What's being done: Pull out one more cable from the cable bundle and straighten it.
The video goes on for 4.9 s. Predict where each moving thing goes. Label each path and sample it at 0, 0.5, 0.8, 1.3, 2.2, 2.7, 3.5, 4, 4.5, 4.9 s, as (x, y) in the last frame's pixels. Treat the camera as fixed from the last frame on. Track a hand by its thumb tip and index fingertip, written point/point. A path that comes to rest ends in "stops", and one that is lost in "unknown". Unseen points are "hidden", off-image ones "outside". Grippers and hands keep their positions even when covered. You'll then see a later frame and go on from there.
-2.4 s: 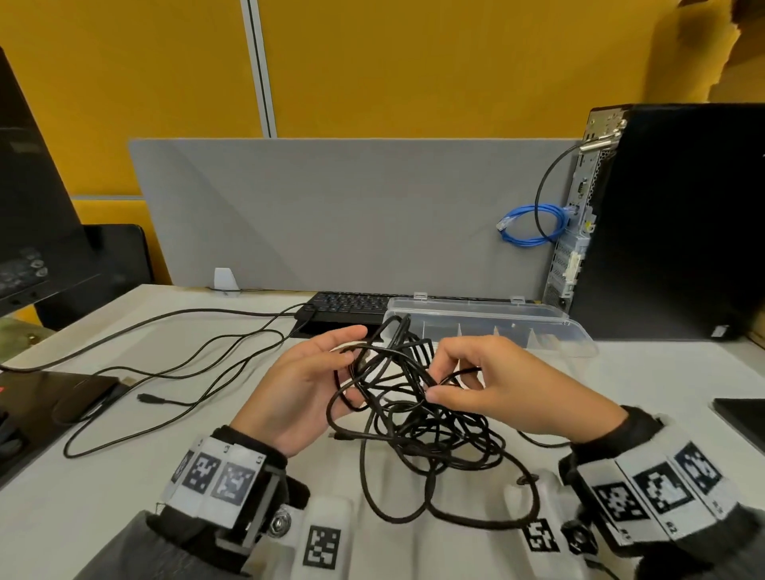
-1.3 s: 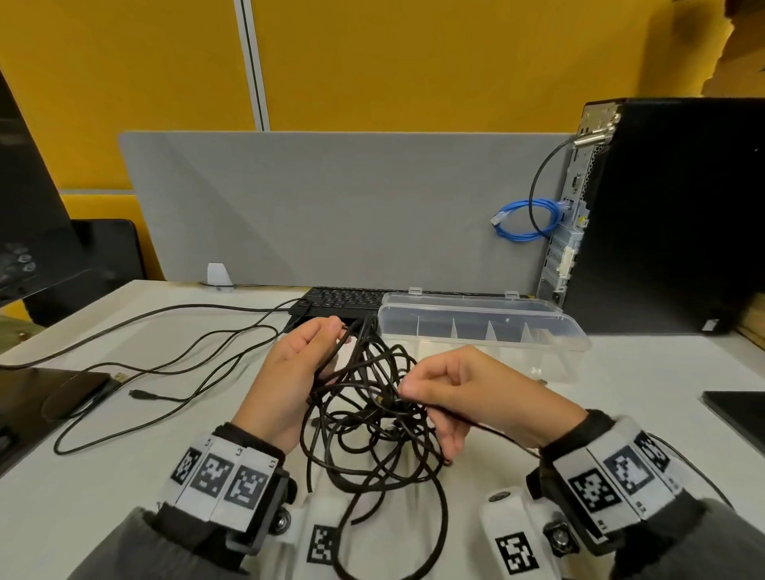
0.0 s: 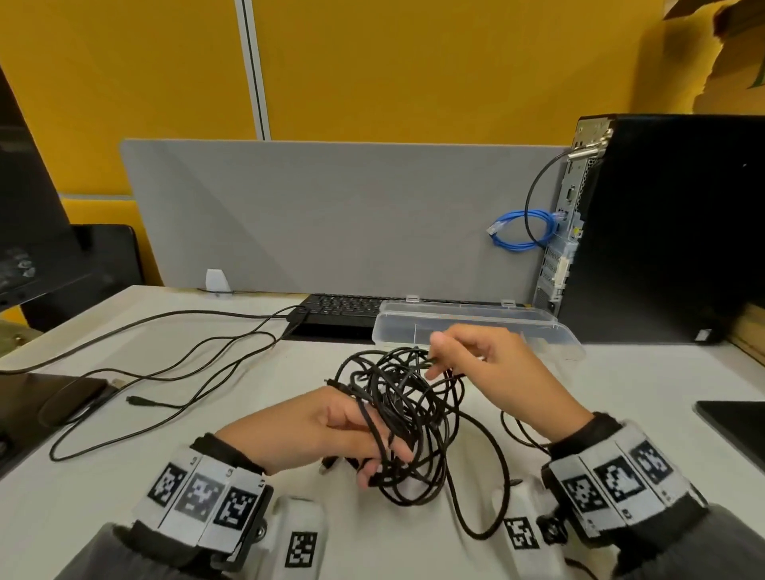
tangled black cable bundle: (404, 419) (381, 428) (380, 424) (390, 431) (388, 429) (396, 438) (396, 407) (380, 375) stops
left hand: (388, 440)/(407, 450) (329, 351)/(329, 349) (364, 382)/(361, 380) (367, 357)/(367, 369) (375, 387)/(381, 389) (375, 353)/(372, 366) (367, 358)/(378, 346) (342, 335)/(350, 320) (351, 339)/(363, 318) (349, 336)/(355, 316)
right hand: (427, 338)/(423, 360) (415, 374)/(429, 363) (409, 368)/(420, 365) (427, 337)/(405, 328) (422, 331)/(413, 346) (405, 346)/(408, 352) (416, 334)/(404, 337) (412, 360)/(427, 365) (414, 373)/(426, 372) (409, 366)/(385, 346)

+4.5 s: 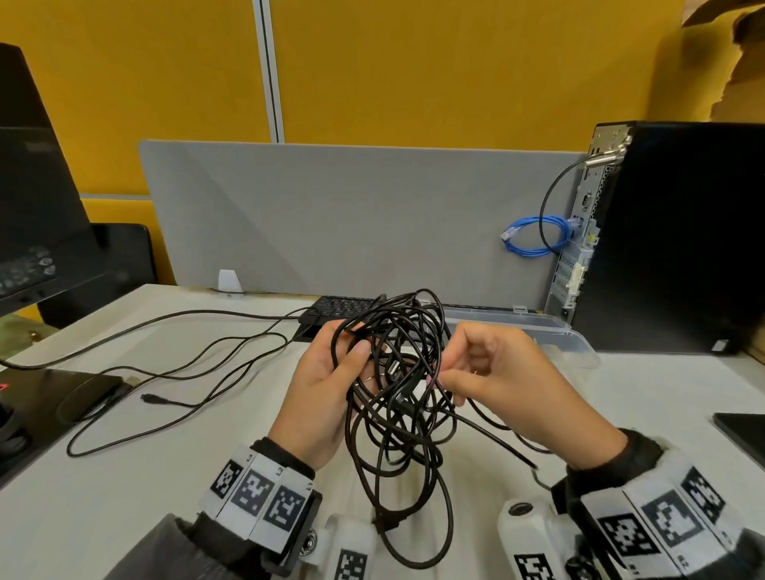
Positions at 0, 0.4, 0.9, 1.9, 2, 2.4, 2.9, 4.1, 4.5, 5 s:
tangled black cable bundle: (398, 377) (397, 373) (395, 374) (384, 396) (391, 401) (391, 425) (396, 420) (404, 431) (397, 423) (396, 423)
left hand: (368, 342)/(380, 321) (366, 339)/(373, 319) (357, 332)/(373, 325) (358, 348)/(369, 341) (367, 350)/(375, 344) (380, 362)/(379, 350) (383, 365)/(381, 366) (395, 372)/(402, 383) (375, 366)/(393, 371) (382, 382)/(389, 355)
right hand: (431, 378)/(444, 378) (425, 371)/(401, 350) (427, 359)/(414, 380) (470, 349)/(459, 343) (434, 328)/(423, 287) (381, 327)/(362, 321) (397, 337)/(400, 297) (387, 317)/(413, 351) (407, 324)/(409, 350) (388, 300)/(385, 323)

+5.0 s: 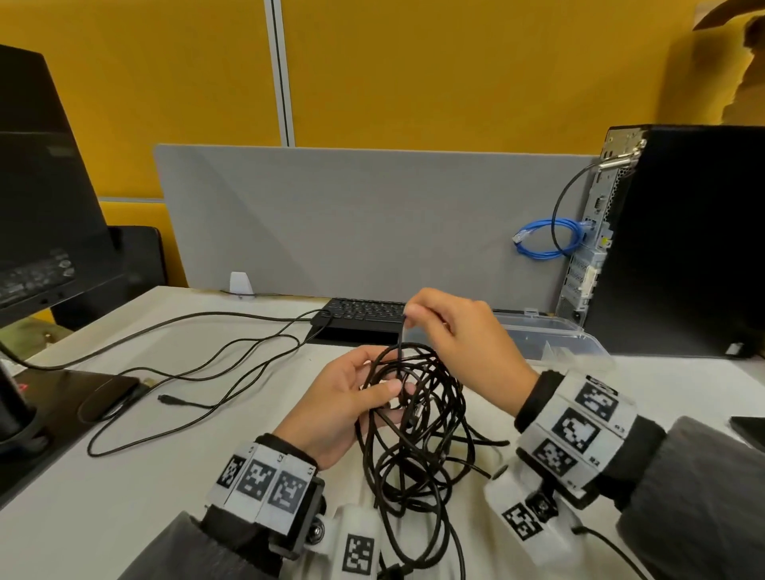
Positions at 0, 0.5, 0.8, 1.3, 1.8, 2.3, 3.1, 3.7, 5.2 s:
tangled black cable bundle: (415, 425) (404, 431) (396, 398) (400, 387) (396, 390) (352, 356) (346, 344) (367, 353) (373, 364)
thin black USB cable: hidden (533, 329) (569, 308) (543, 378) (542, 368) (542, 355) hidden hidden hidden
left hand: (400, 384)/(407, 357) (405, 373)/(411, 372) (376, 345)/(386, 348) (379, 347)/(385, 343) (382, 345)/(389, 338) (292, 324)/(306, 315) (286, 313)/(289, 308) (320, 314)/(325, 319) (312, 320)/(327, 338)
right hand: (406, 303)/(403, 326) (497, 252)/(489, 270) (565, 279)/(554, 284) (542, 341)/(509, 349) (407, 361)/(433, 376) (569, 300)/(599, 327) (508, 336)/(503, 343) (451, 328)/(452, 347) (490, 294)/(506, 335)

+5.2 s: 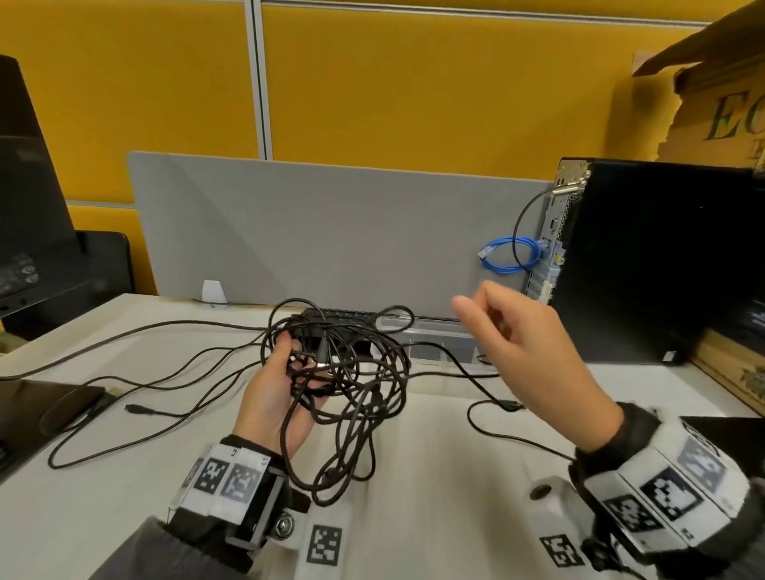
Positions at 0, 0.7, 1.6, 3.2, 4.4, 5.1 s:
tangled black cable bundle: (347, 371) (328, 346) (337, 338) (282, 333) (208, 323) (331, 330)
thin black USB cable: hidden hidden hidden (532, 475) (621, 535) (456, 466)
left hand: (288, 329)/(302, 345) (258, 318)/(264, 333) (266, 303)/(281, 319) (193, 310)/(228, 306) (173, 348)/(121, 318) (264, 297)/(275, 299)
right hand: (452, 305)/(466, 342) (428, 375)/(428, 380) (414, 383)/(408, 397) (517, 360)/(536, 326) (672, 300)/(672, 335) (389, 376)/(388, 402)

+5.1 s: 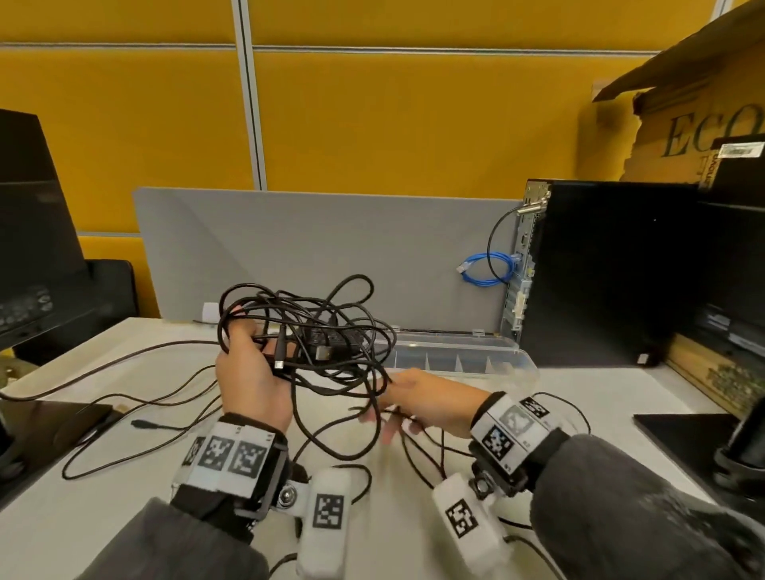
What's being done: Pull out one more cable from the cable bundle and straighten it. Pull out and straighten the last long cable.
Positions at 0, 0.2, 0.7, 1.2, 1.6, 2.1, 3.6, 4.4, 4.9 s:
tangled black cable bundle: (317, 344) (262, 342) (289, 367) (364, 398) (356, 454) (356, 454) (401, 439) (392, 406) (399, 408)
thin black USB cable: (424, 460) (462, 432) (466, 458) (444, 208) (318, 298) (235, 277) (197, 383) stops
left hand: (254, 317)/(264, 318) (202, 315)/(213, 313) (232, 330)/(244, 321) (379, 321)/(345, 321) (384, 295)/(375, 266) (247, 259)/(271, 266) (377, 418)/(381, 392) (354, 393)/(350, 371) (356, 399)/(359, 367)
right hand: (368, 383)/(367, 407) (451, 335)/(455, 368) (482, 441)/(485, 448) (473, 167)/(465, 182) (340, 260)/(334, 272) (340, 373)/(341, 350) (451, 400)/(443, 406) (542, 347)/(519, 345) (516, 356)/(492, 346)

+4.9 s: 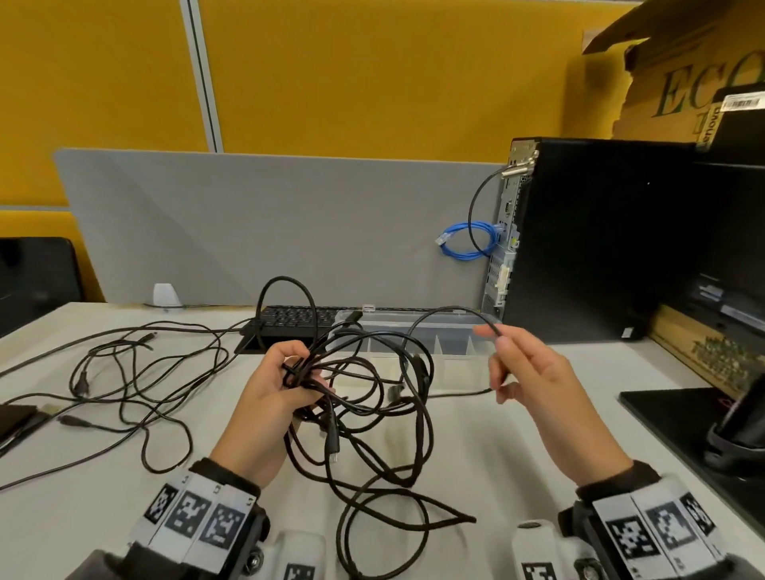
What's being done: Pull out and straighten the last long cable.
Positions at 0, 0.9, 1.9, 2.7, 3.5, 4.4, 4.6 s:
tangled black cable bundle: (365, 404) (374, 408) (326, 386) (342, 421) (345, 446) (358, 450) (365, 441)
left hand: (318, 391)/(320, 355) (350, 383)/(313, 325) (257, 348)/(275, 331) (277, 344)/(291, 323) (331, 384)/(337, 392) (341, 389)/(347, 378) (349, 416)/(351, 380)
right hand: (500, 337)/(474, 326) (400, 328)/(396, 359) (619, 241)/(624, 286) (453, 351)/(465, 363) (559, 218)/(541, 252) (421, 282)/(421, 321) (483, 250)/(466, 283)

